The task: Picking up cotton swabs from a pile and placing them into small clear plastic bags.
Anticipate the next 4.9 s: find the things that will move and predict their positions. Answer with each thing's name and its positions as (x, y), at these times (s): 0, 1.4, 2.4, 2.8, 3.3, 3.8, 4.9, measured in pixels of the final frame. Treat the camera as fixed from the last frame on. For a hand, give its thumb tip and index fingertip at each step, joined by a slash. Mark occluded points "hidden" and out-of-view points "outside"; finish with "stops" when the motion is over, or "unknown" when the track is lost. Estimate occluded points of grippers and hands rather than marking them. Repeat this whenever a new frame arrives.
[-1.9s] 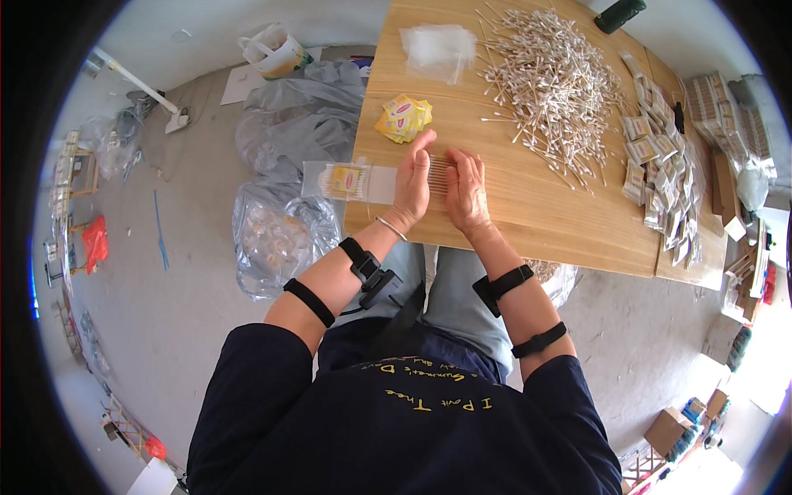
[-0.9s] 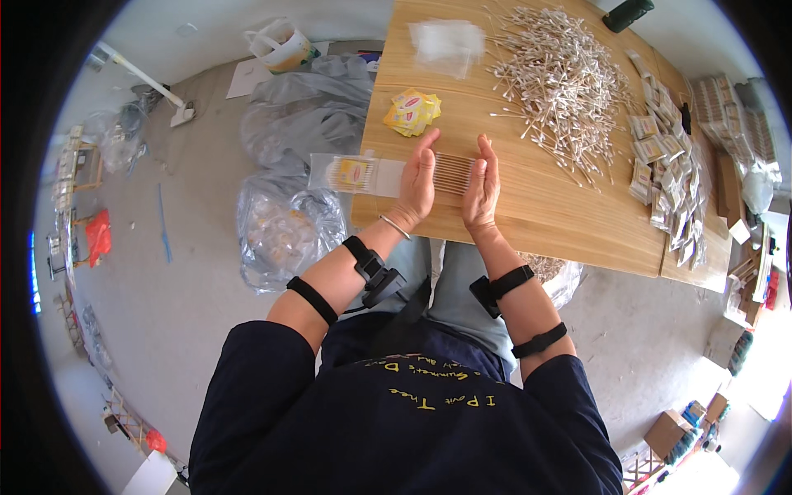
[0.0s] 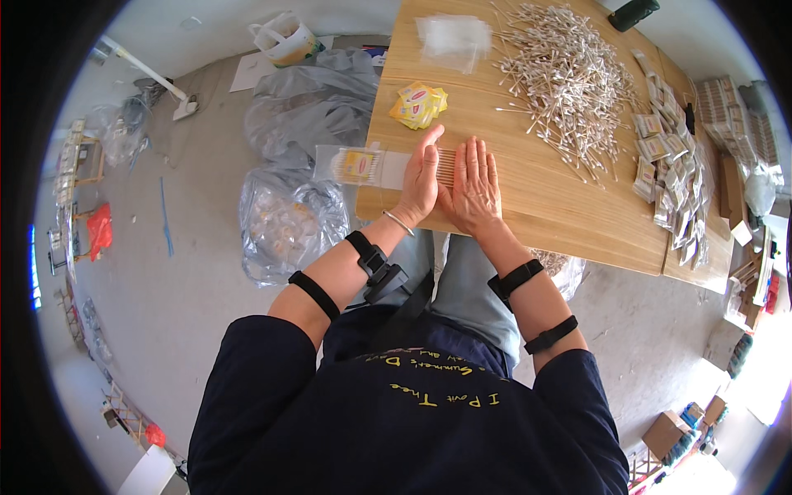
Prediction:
left hand: (431, 145)/(437, 126) (454, 227)/(445, 179) (463, 207)/(442, 162) (463, 201)/(439, 157) (465, 199)/(443, 152) (450, 185)/(443, 149) (437, 159)/(434, 134)

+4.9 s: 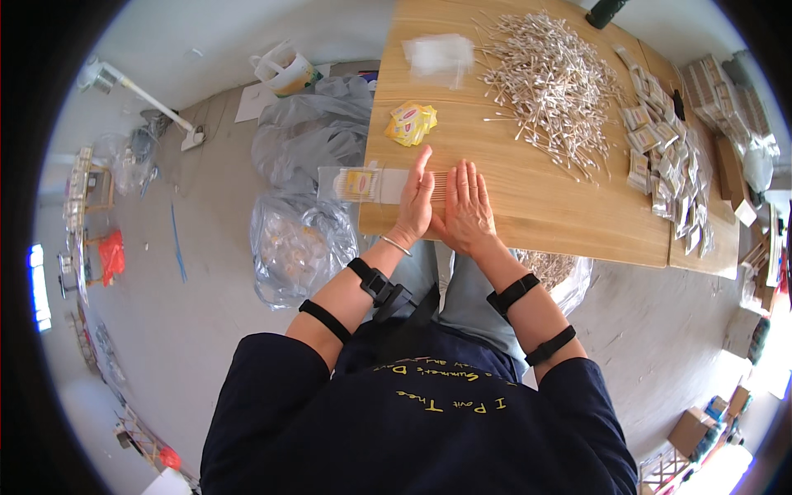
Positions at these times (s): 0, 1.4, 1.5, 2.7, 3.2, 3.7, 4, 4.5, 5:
bunch of cotton swabs: (441, 188) (406, 190) (405, 190) (383, 186) (383, 183) (382, 183) (382, 182) hidden hidden
left hand: (433, 172)/(430, 150) (386, 176)/(396, 155) (387, 176)/(396, 156) (346, 170)/(357, 159) (349, 169)/(357, 157) (346, 169)/(356, 158) (330, 170)/(350, 158) (323, 171)/(352, 154) (339, 168)/(352, 154)

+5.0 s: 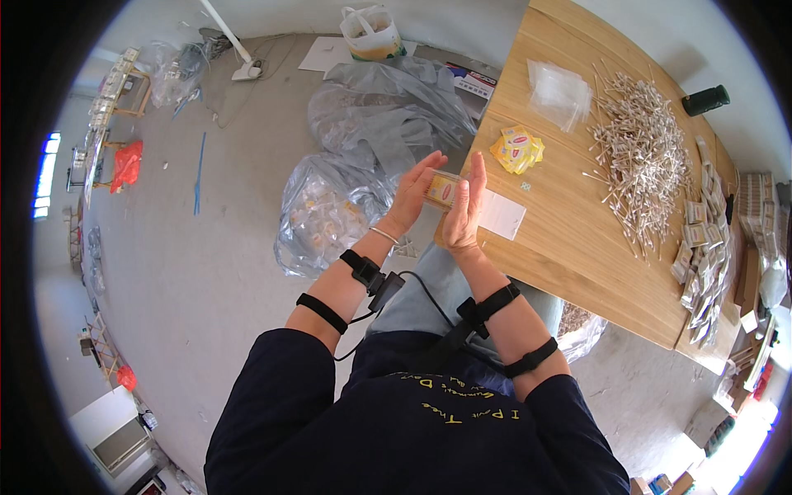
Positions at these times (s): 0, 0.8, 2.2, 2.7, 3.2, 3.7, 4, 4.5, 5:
bunch of cotton swabs: hidden hidden (613, 220) (563, 208) (563, 207) (571, 211) (556, 208) (559, 222) (557, 219)
left hand: (426, 165)/(438, 153) (423, 164)/(434, 169) (532, 248)/(549, 223) (547, 209)/(559, 190) (561, 187)/(559, 183) (540, 215)/(550, 201) (543, 212)/(545, 206) (544, 228)/(547, 219) (547, 224)/(557, 194)
right hand: (463, 183)/(482, 154) (427, 176)/(455, 150) (605, 219)/(624, 217) (561, 222)/(571, 215) (564, 222)/(577, 207) (590, 226)/(596, 220) (612, 240)/(623, 234) (579, 208)/(582, 201) (584, 228)/(590, 212)

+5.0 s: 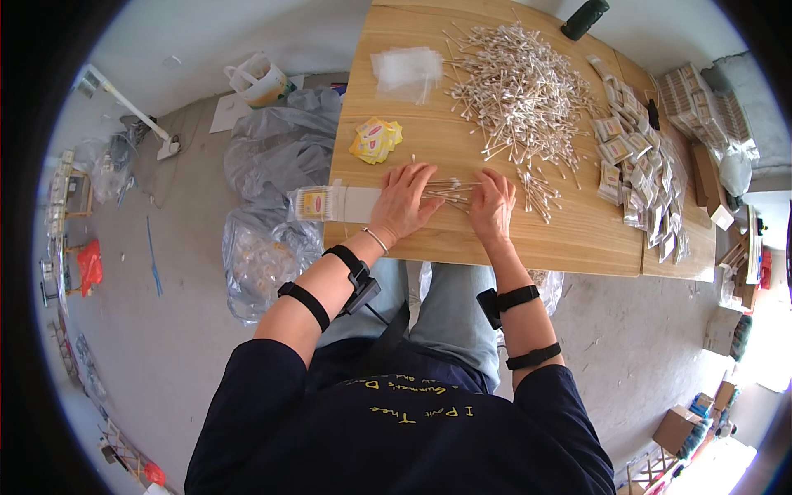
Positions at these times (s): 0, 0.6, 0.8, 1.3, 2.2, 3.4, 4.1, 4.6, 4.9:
bunch of cotton swabs: (447, 191) (454, 193) (455, 192) (452, 194) (457, 197) (429, 194) (427, 200) stops
left hand: (436, 198)/(433, 166) (445, 201)/(444, 176) (442, 204)/(443, 190) (437, 209)/(438, 179) (459, 234)/(447, 177) (407, 179)/(412, 160) (401, 176)/(407, 156) (393, 177)/(401, 158) (400, 176)/(408, 158)
right hand: (482, 189)/(482, 171) (480, 191)/(477, 182) (483, 189)/(481, 183) (477, 184)/(476, 171) (481, 180)/(486, 164) (454, 174)/(455, 156) (449, 181)/(453, 158) (425, 205)/(448, 170) (410, 225)/(435, 179)

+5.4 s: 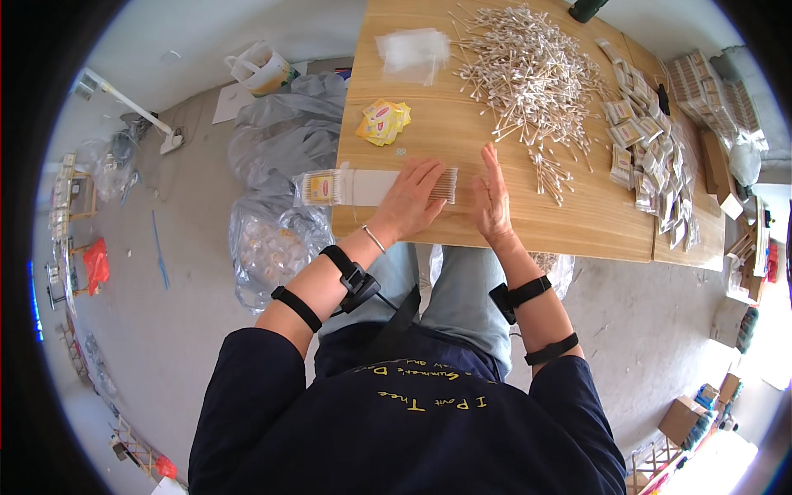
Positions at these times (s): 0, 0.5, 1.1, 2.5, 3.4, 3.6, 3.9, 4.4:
bunch of cotton swabs: (444, 186) (424, 187) (422, 185) (421, 191) (416, 183) stops
left hand: (440, 200)/(441, 164) (402, 163)/(408, 145) (394, 165)/(404, 147) (388, 171)/(404, 153) (428, 232)/(418, 199) (429, 234)/(418, 197) (433, 237)/(417, 194) (439, 233)/(419, 188)
right hand: (476, 178)/(484, 148) (447, 170)/(455, 146) (438, 167)/(435, 153) (440, 183)/(448, 157) (415, 223)/(435, 165) (413, 221)/(435, 165) unknown

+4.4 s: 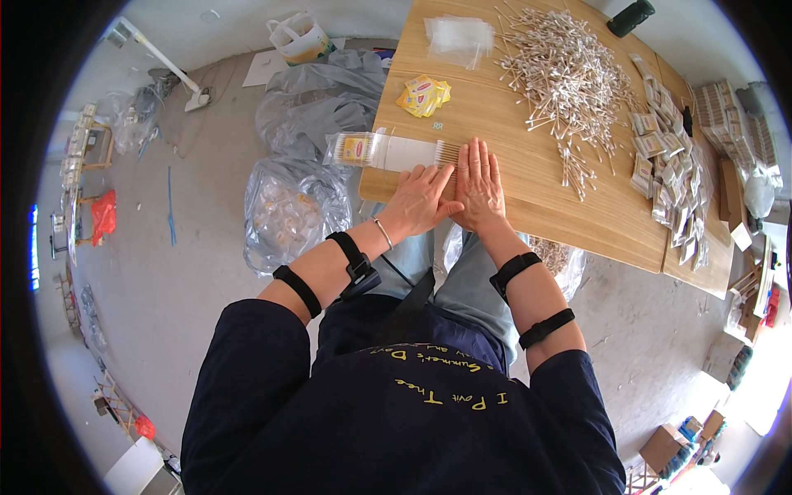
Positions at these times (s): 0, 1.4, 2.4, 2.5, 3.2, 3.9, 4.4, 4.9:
bunch of cotton swabs: (448, 155) (450, 152) (456, 164) (456, 164) (447, 165) (416, 156) (400, 157) (386, 155)
left hand: (464, 209)/(450, 164) (473, 188)/(451, 149) (453, 178)/(450, 152) (452, 176)/(450, 151) (436, 148)/(443, 131) (400, 137)/(412, 126) (384, 139)/(392, 121) (344, 133)/(356, 125)
right hand: (436, 194)/(467, 145) (444, 189)/(467, 145) (441, 193)/(468, 148) (440, 193)/(468, 147) (427, 193)/(464, 148) (402, 176)/(428, 145) (388, 177)/(419, 141) (374, 180)/(407, 141)

